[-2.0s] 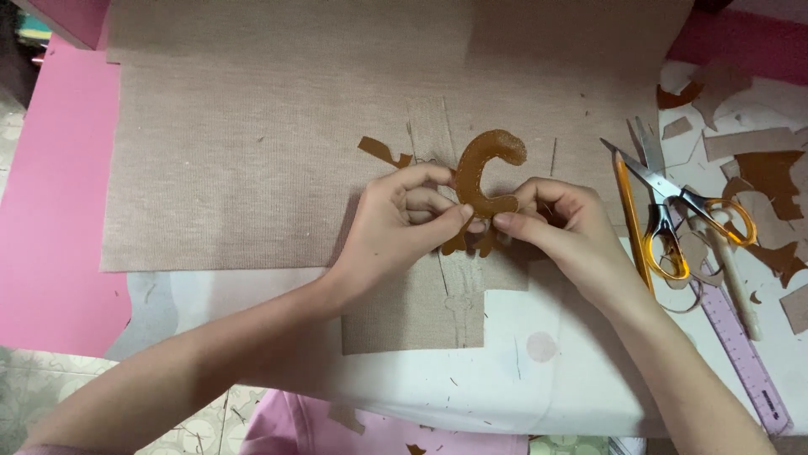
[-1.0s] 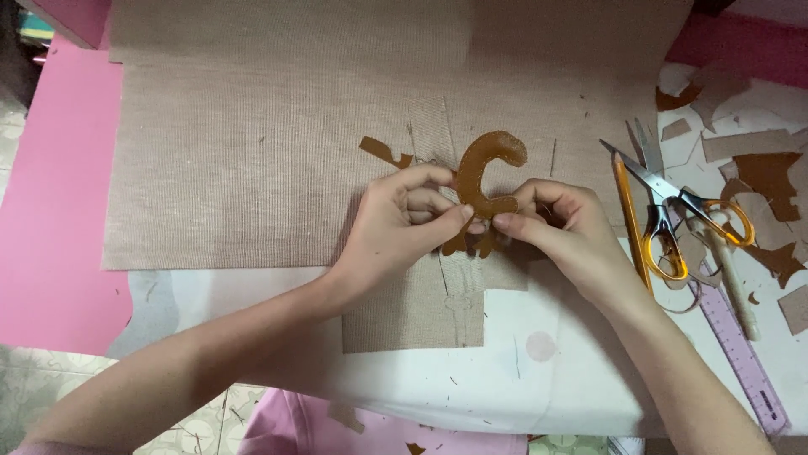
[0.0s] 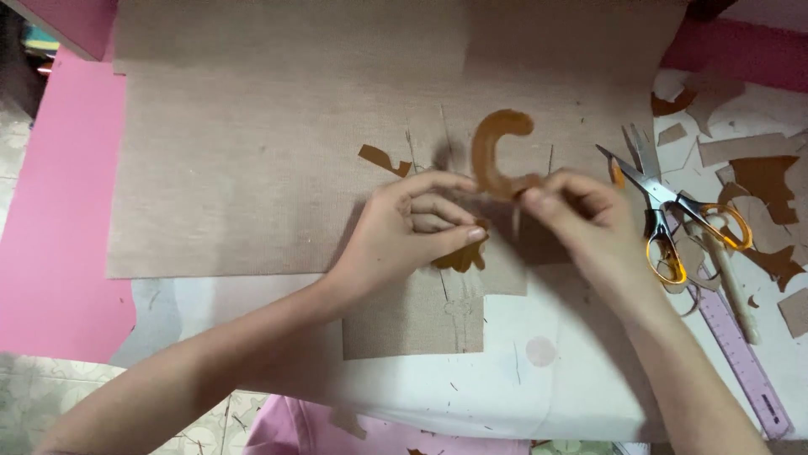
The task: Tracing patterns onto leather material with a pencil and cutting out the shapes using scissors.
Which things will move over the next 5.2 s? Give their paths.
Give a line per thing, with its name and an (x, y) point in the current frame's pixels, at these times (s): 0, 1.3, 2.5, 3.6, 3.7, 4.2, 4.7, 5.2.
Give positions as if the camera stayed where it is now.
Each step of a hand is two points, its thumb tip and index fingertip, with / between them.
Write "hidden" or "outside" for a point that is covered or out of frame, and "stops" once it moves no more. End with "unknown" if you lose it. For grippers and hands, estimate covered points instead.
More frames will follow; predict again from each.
C-shaped stitched brown leather piece: (486, 154) (512, 135) stops
small paw-shaped brown leather cutout: (463, 254) (670, 126) stops
long beige leather strip: (433, 149) (433, 149) (438, 210) (430, 237) (456, 243) (463, 210) (478, 197) (498, 192)
orange pencil: (617, 174) (617, 174) (732, 202) (542, 312) (570, 295) (596, 218) (537, 217) (527, 234)
left hand: (479, 242)/(477, 190) (548, 81)/(560, 79) (409, 333)/(441, 278) (393, 204)/(408, 186) (399, 227)/(412, 208) (416, 229)/(437, 220) (413, 243)/(438, 220) (412, 238)/(431, 220)
right hand: (521, 192)/(532, 215) outside (731, 212)/(738, 214) (512, 301)/(501, 275) (531, 273)/(527, 254) (568, 172)/(552, 164) (434, 213)/(470, 237) (439, 214)/(468, 250)

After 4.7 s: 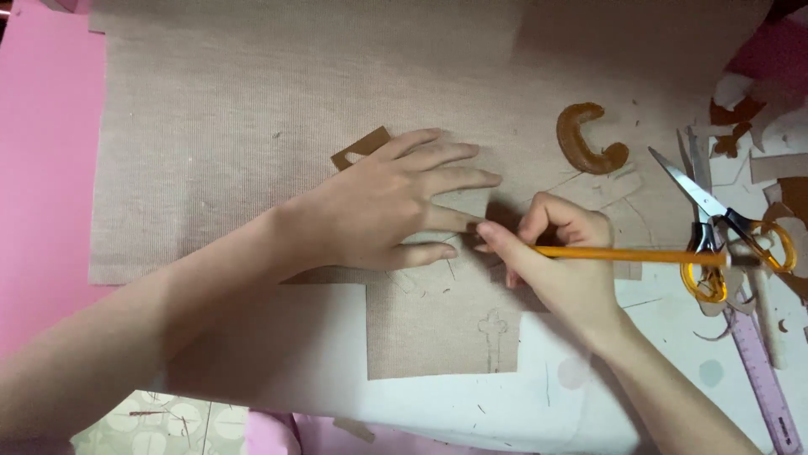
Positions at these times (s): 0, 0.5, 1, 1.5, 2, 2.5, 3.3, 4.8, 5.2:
long beige leather strip: (528, 210) (552, 208) (501, 180) (469, 164) (467, 163) (468, 164) stops
orange pencil: (625, 255) (612, 275) (639, 247) (625, 260) (597, 293) (601, 304) (603, 305) (613, 308) (647, 235)
left hand: (453, 259)/(481, 233) (453, 254)/(473, 233) (445, 276)/(451, 228) (464, 232)/(473, 200) (467, 242)/(464, 204) (466, 243)/(465, 204) (467, 243)/(471, 203) (467, 247)/(470, 202) (467, 222)/(484, 202)
right hand: (483, 229)/(524, 260) (488, 231)/(521, 275) (553, 189)/(560, 217) (509, 226)/(548, 259) (492, 243)/(528, 271) (496, 258)/(536, 279) (497, 263)/(534, 283) (507, 263)/(546, 283) (594, 176)/(589, 208)

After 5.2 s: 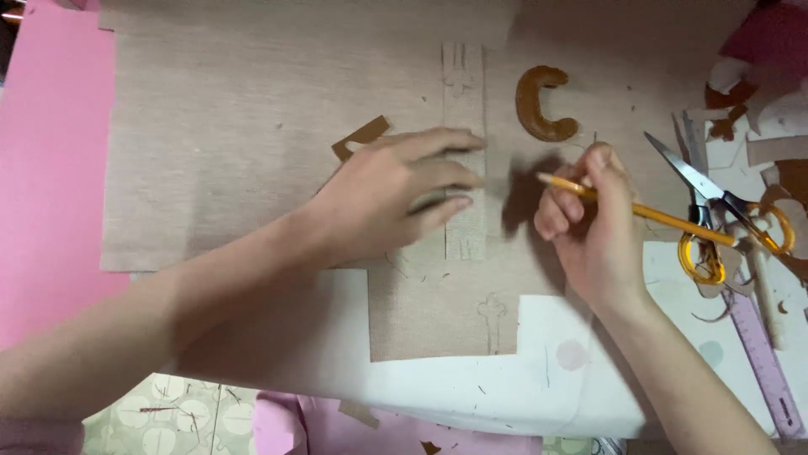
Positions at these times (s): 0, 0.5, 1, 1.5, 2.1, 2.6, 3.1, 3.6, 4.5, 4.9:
orange pencil: (640, 211) (641, 212) (617, 242) (605, 244) (601, 247) stops
left hand: (465, 204)/(482, 185) (466, 223)/(477, 183) stops
right hand: (590, 157)/(585, 189) (553, 178)/(570, 187) (502, 216)/(542, 248) (492, 219)/(529, 252) stops

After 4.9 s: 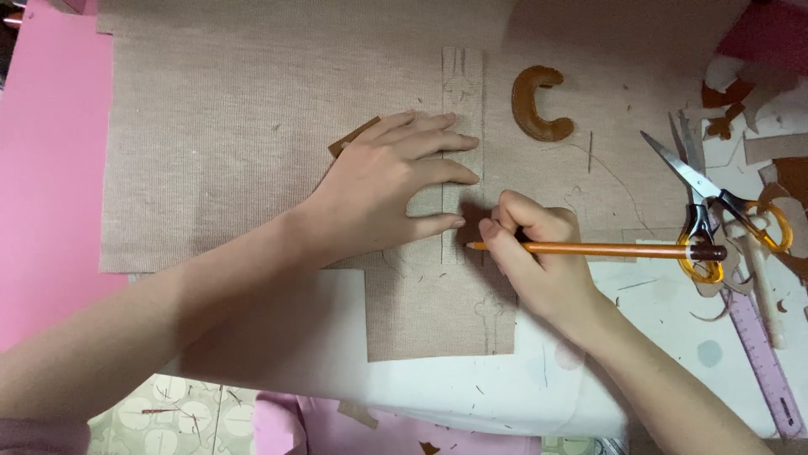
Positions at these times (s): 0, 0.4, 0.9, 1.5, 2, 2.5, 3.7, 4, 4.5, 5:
orange pencil: (596, 249) (604, 243) (579, 267) (593, 252) (583, 248) (595, 249) (656, 198) stops
left hand: (462, 225)/(472, 180) (462, 222)/(474, 181) (456, 221)/(471, 180) (461, 222)/(470, 181) (459, 222)/(473, 182) (463, 226)/(473, 183) (461, 182)/(478, 161) (454, 166)/(468, 158) (453, 164)/(468, 165) (453, 166)/(465, 167)
right hand: (487, 223)/(527, 248) (498, 213)/(531, 243) (474, 224)/(507, 253) (484, 222)/(520, 252) (475, 218)/(506, 249) (490, 216)/(524, 243) (587, 168)/(609, 197) (597, 162)/(624, 195) (593, 167)/(619, 194) (592, 166)/(617, 197)

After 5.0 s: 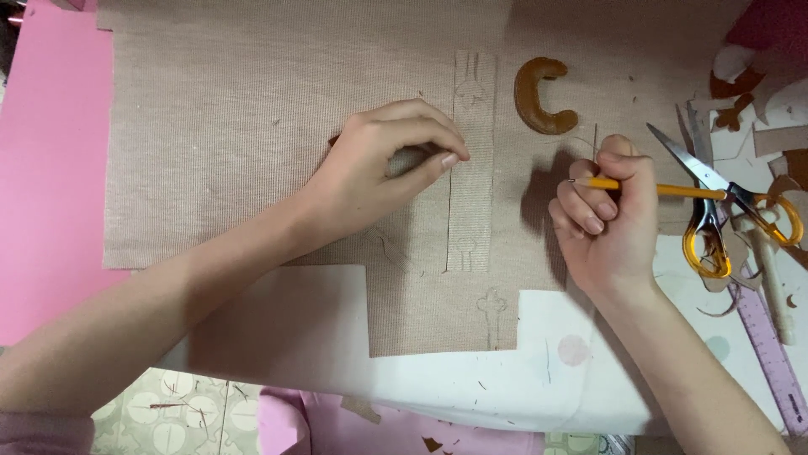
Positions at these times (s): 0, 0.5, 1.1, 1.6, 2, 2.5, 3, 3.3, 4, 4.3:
long beige leather strip: (472, 162) (471, 161) (473, 164) (488, 195) (472, 171) (488, 196) (478, 207) (475, 209) (487, 184) (487, 184)
orange pencil: (665, 190) (656, 192) (552, 211) stops
orange-handled scissors: (713, 182) (713, 182) (713, 182) (722, 173) (662, 213) (533, 299) (486, 283) (489, 288) (558, 275) (550, 311)
small beige leather piece: hidden hidden hidden hidden hidden hidden hidden hidden (442, 246) (530, 238)
left hand: (455, 159)/(467, 160) (453, 160)/(468, 158) (479, 236)/(422, 199) (457, 269)/(441, 231) (426, 231)/(420, 200) (455, 259)/(433, 213) (448, 278)/(411, 215) (442, 277)/(407, 215) (442, 249)/(440, 227) (504, 239)/(507, 221)
right hand: (597, 159)/(622, 190) (584, 151)/(584, 183) (742, 249)/(758, 212) (732, 243)/(776, 208) unknown

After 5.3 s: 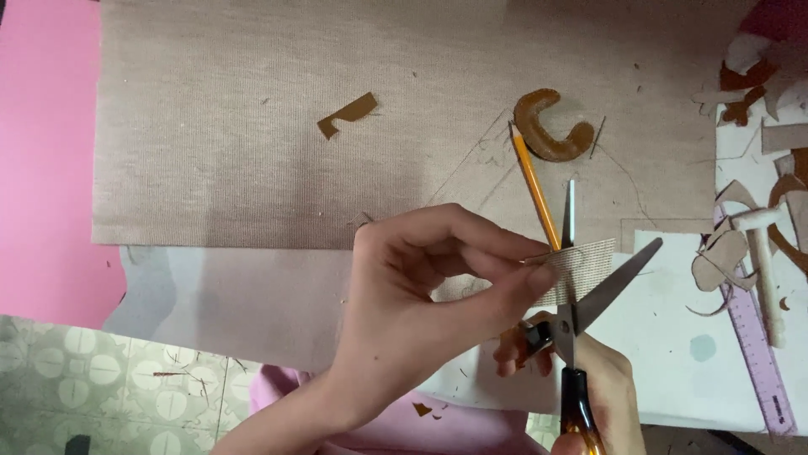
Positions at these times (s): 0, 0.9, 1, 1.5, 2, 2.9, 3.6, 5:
orange-handled scissors: (564, 325) (553, 327) (554, 327) (555, 322) (566, 331) (561, 329) (555, 332) (557, 341)
small beige leather piece: (576, 270) (559, 274) (558, 273) (558, 273) (573, 292) (567, 302) (520, 309) (498, 311)
left hand: (553, 278)/(536, 267) (539, 280)/(525, 261) (538, 278)/(523, 259) (540, 278)/(528, 259) (556, 296)/(541, 277) (560, 304)/(513, 310) (525, 296)/(496, 296) (500, 307)/(449, 261)
right hand: (585, 439)/(509, 376) (550, 434)/(527, 407) (550, 429)/(527, 403) (546, 414)/(533, 404) (567, 430)/(519, 386) (562, 424)/(519, 379) (584, 432)/(550, 404) (581, 429)/(625, 414)

